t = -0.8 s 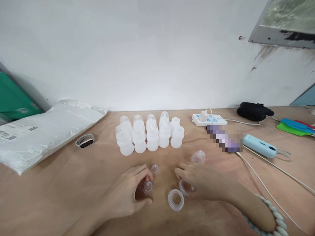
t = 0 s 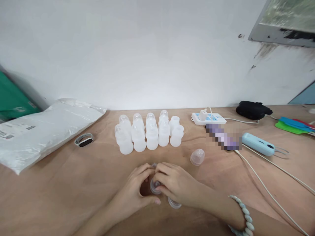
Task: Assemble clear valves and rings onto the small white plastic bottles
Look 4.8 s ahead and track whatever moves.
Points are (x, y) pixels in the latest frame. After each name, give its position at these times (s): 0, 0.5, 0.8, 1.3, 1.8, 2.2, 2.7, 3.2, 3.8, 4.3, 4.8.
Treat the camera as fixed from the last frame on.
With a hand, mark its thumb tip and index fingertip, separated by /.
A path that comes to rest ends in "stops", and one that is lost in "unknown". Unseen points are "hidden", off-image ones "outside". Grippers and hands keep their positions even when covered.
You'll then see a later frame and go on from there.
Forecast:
small white plastic bottle: (177, 136) (177, 136) (177, 136) (177, 136) (179, 137) (152, 168) (145, 168) (149, 175) (149, 173) (150, 174) (152, 175)
clear plastic screw ring: (157, 186) (158, 190) (157, 187) (163, 178) (185, 145) (174, 170) (167, 157) (170, 166) stops
clear pointed valve: (157, 186) (158, 188) (157, 186) (163, 177) (186, 143) (179, 165) (174, 155) (176, 164) stops
left hand: (163, 199)/(159, 182) (164, 200)/(158, 191) (164, 197)/(157, 182) (160, 209)/(154, 179) (159, 195)/(154, 176) (148, 181)/(146, 161) (136, 163)/(142, 165) (142, 170)/(146, 169) (144, 169)/(147, 170) (147, 170)/(149, 171) (149, 184)/(147, 169)
right hand: (156, 187)/(156, 185) (158, 187)/(156, 189) (154, 197)/(154, 185) (164, 184)/(158, 175) (182, 146)/(180, 142) (173, 175)/(168, 162) (170, 164)/(164, 148) (168, 159)/(166, 153) (168, 170)/(162, 153) (168, 169)/(168, 164) (166, 160)/(168, 161)

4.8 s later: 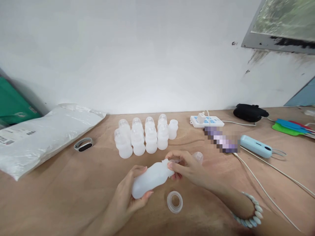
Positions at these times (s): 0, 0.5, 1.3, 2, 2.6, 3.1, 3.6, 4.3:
small white plastic bottle: (151, 178) (144, 170) (150, 179) (154, 174) (173, 137) stops
small white plastic bottle: (173, 129) (173, 129) (173, 129) (173, 129) (173, 129) (169, 124) (167, 142) (140, 163)
clear plastic screw ring: (168, 168) (160, 159) (167, 168) (169, 163) (175, 129) stops
clear pointed valve: (174, 165) (166, 154) (174, 164) (175, 159) (176, 125) stops
clear dome cap: (198, 157) (190, 159) (176, 162) (177, 158) (176, 125) stops
left hand: (148, 188)/(146, 173) (142, 175)/(140, 165) (147, 185)/(145, 172) (147, 186)/(145, 165) (141, 180)/(144, 162) (139, 179)/(143, 163) (147, 182)/(142, 160) (143, 170)/(139, 160)

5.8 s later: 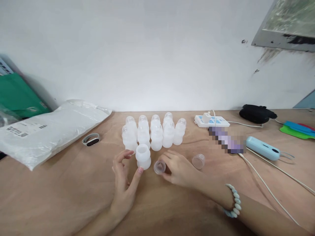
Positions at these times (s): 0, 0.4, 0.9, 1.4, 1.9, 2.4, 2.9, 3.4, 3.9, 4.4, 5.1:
small white plastic bottle: (143, 157) (143, 157) (143, 157) (143, 157) (147, 162) (156, 169) (157, 173) (158, 171) (159, 173) (160, 178) (153, 166)
clear plastic screw ring: (159, 167) (163, 182) (165, 187) (163, 189) (170, 174) (175, 161) (175, 163) (175, 163) (177, 167) (179, 172) (169, 157)
clear pointed valve: (159, 168) (163, 181) (166, 186) (163, 187) (175, 172) (181, 159) (180, 161) (180, 160) (182, 164) (186, 169) (175, 153)
clear dome cap: (198, 161) (198, 161) (198, 161) (198, 161) (198, 161) (198, 161) (198, 161) (198, 161) (198, 161) (198, 161) (194, 167)
left hand: (139, 165)/(132, 153) (158, 186)/(162, 178) (164, 195)/(166, 177) (169, 198)/(158, 170) (151, 167)/(149, 161) (155, 177)/(159, 164) (156, 178)/(153, 170) (158, 177)/(154, 168) (159, 178)/(155, 169) (157, 184)/(155, 172) (153, 172)/(148, 164)
right hand: (163, 171)/(161, 167) (164, 196)/(163, 180) (168, 180)/(167, 188) (161, 196)/(164, 181) (169, 184)/(165, 170) (177, 168)/(174, 155) (176, 169)/(170, 160) (177, 174)/(173, 145) (178, 162)/(173, 151) (176, 174)/(179, 170) (187, 153)/(192, 154)

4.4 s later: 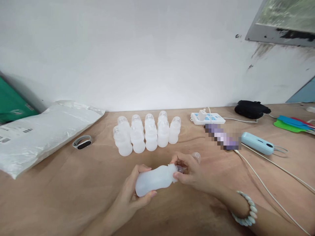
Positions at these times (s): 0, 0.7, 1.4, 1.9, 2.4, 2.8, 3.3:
small white plastic bottle: (155, 180) (147, 168) (158, 187) (156, 184) (152, 176) (173, 153) (176, 136)
clear plastic screw ring: (173, 173) (164, 158) (177, 178) (175, 174) (170, 164) (178, 145) (178, 129)
clear pointed valve: (180, 170) (170, 153) (183, 175) (180, 171) (177, 159) (181, 141) (180, 125)
clear dome cap: (196, 158) (190, 166) (184, 175) (182, 170) (178, 159) (181, 140) (180, 125)
left hand: (152, 187)/(149, 174) (146, 174)/(141, 166) (155, 194)/(151, 180) (155, 192)/(149, 178) (151, 182)/(145, 173) (151, 179)/(151, 164) (150, 176)/(152, 163)
right hand: (170, 175)/(174, 171) (182, 152)/(188, 153) (184, 158)/(179, 172) (183, 159)/(178, 170) (170, 164)/(172, 158) (171, 159)/(174, 151) (175, 146)/(178, 146)

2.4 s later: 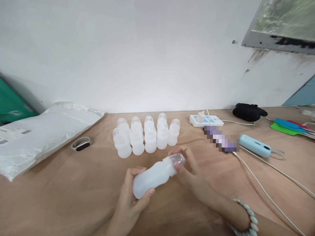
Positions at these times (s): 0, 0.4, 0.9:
small white plastic bottle: (152, 178) (173, 155) (176, 137)
clear plastic screw ring: (170, 166) (178, 147) (178, 131)
clear pointed valve: (177, 161) (180, 143) (180, 127)
clear dome cap: (178, 161) (181, 142) (180, 127)
left hand: (151, 184)/(145, 174) (151, 180)/(151, 166) (150, 178)/(152, 165)
right hand: (170, 165)/(172, 159) (171, 161)/(174, 153) (175, 147)/(177, 147)

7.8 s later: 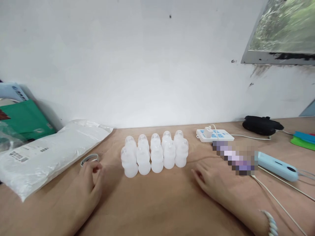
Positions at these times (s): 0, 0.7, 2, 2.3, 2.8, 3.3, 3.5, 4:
small white plastic bottle: (129, 165) (129, 165) (152, 197) (153, 196) (152, 199) (146, 192) (147, 192) (159, 208)
clear dome cap: (125, 151) (125, 151) (170, 196) (171, 195) (177, 195) (196, 172) (195, 176) (195, 176)
right hand: (192, 172)/(194, 179) (177, 184)/(180, 190) (169, 204)/(167, 180) (166, 201)/(166, 192) (168, 204)/(171, 193) (190, 174)/(192, 169) (186, 179)/(190, 170) (167, 214)/(171, 201)

